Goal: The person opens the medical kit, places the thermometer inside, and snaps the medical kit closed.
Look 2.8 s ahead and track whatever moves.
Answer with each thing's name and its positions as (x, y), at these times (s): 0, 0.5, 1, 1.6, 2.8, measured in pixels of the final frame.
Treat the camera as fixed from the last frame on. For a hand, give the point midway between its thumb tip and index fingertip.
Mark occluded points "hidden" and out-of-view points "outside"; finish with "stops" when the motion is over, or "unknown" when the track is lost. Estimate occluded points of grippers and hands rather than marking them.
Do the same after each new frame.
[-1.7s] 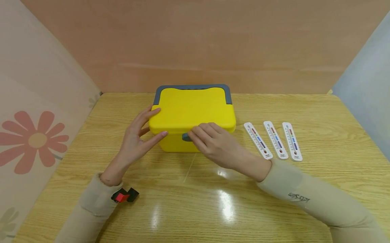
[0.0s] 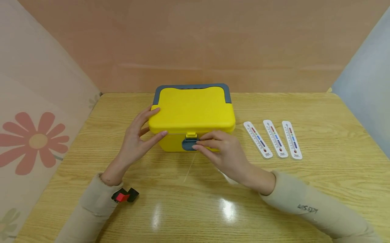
right hand: (199, 150) (199, 149) (214, 139) (226, 123) (229, 116)

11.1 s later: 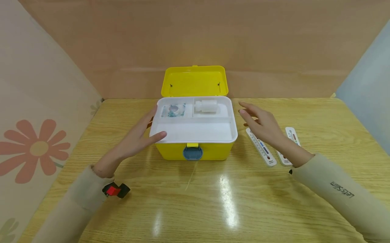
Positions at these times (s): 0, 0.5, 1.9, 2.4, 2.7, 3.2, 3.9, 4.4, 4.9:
white thermometer: (294, 140) (294, 140) (294, 140) (296, 144) (295, 144) (296, 144) (297, 141) (302, 140) (306, 136)
left hand: (164, 118) (162, 126) (159, 130) stops
right hand: (244, 106) (255, 120) (295, 151) (302, 154) (304, 155) (308, 154) (313, 152) (320, 149) (324, 144)

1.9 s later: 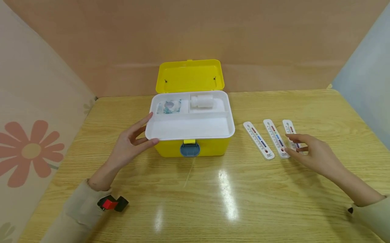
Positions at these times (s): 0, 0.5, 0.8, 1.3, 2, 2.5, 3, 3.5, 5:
white thermometer: (292, 138) (293, 138) (293, 138) (294, 137) (295, 134) (299, 133) (303, 129) (305, 128) (295, 119)
right hand: (292, 145) (299, 147) (301, 148) (305, 147) (310, 145) (317, 141) (321, 136) (322, 132) (312, 121)

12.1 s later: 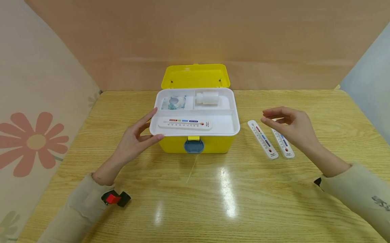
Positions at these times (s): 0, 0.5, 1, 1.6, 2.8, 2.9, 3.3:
right hand: (268, 118) (274, 124) (278, 130) (281, 133) (289, 143) (290, 144) (295, 148)

